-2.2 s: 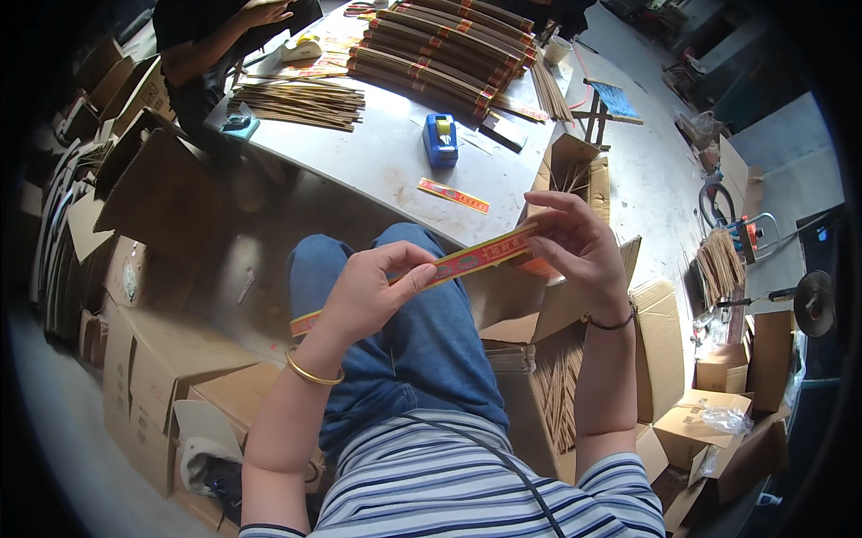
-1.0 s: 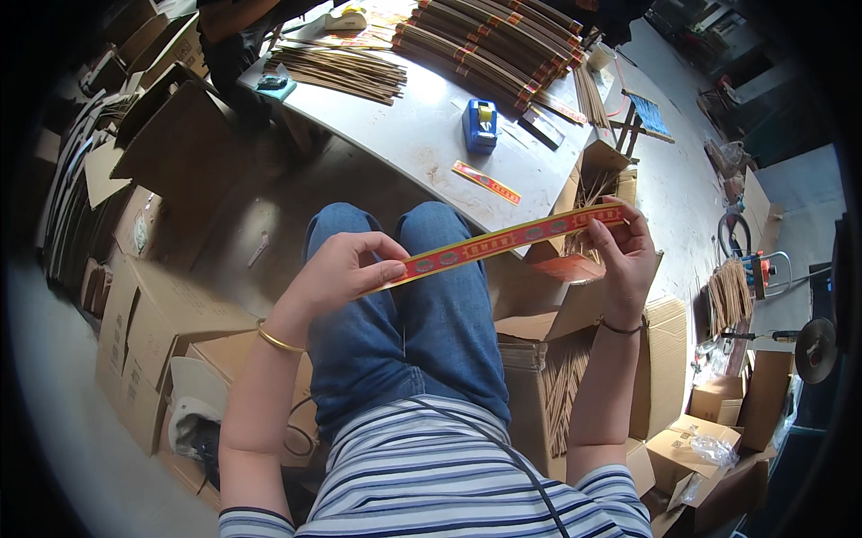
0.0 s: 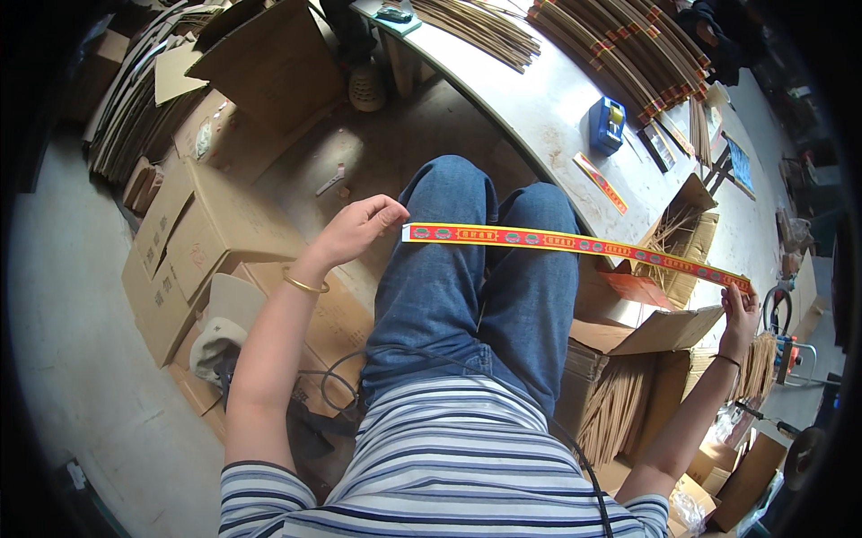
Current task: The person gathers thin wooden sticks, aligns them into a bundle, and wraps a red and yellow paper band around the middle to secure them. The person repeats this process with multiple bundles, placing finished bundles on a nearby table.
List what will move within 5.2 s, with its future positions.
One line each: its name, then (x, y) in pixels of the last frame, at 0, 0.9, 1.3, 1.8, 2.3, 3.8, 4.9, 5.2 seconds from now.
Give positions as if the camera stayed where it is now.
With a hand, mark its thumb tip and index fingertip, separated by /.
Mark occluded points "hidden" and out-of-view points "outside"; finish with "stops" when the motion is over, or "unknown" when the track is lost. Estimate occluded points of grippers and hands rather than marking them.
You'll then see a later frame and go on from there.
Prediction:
long red and yellow paper band: (582, 245) (575, 247) (573, 248) (572, 247) (567, 245) (557, 240) stops
left hand: (403, 213)/(406, 218) (390, 218)/(391, 222) (387, 217)/(391, 220) (382, 216)/(389, 217) (377, 212)/(381, 213) (363, 206)/(367, 206) stops
right hand: (735, 287)/(740, 280) (733, 287)/(739, 281) (731, 286)/(737, 280) (728, 288)/(735, 282) (726, 288)/(733, 282) (718, 285)/(724, 277) stops

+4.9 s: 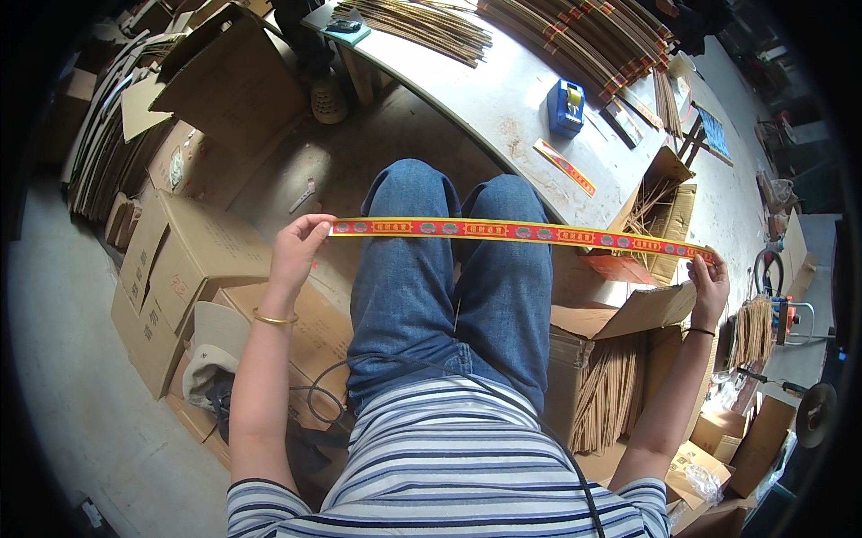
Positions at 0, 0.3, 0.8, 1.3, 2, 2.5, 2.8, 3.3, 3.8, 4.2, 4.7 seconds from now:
long red and yellow paper band: (525, 231) (525, 233) (523, 232) (523, 233) (538, 233) stops
left hand: (327, 222)/(335, 221) (327, 221)/(334, 221) (324, 220)/(331, 219) (327, 223)/(332, 218) (421, 278)/(422, 230) stops

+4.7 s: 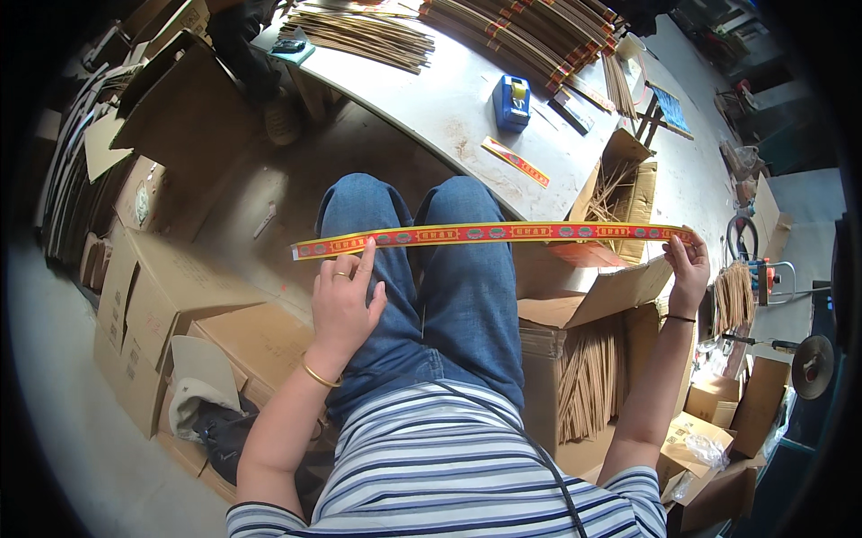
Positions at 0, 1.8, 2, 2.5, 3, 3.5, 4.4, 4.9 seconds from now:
long red and yellow paper band: (494, 233) (496, 232) (496, 231) (499, 226) (498, 229) (497, 230) (467, 224) (435, 234)
left hand: (377, 288)/(372, 240) (380, 288)/(373, 240) (380, 288)/(373, 240) (410, 311)/(392, 252) (444, 275)/(401, 221) (435, 281)/(400, 223) (359, 278)/(331, 231) (359, 279)/(330, 233)
right hand: (676, 239)/(682, 226) (677, 236)/(683, 225) (677, 236)/(683, 226) (675, 235)/(680, 226) (670, 236)/(676, 226) (670, 236)/(675, 226) (630, 212)/(636, 200) (419, 287)/(417, 246)

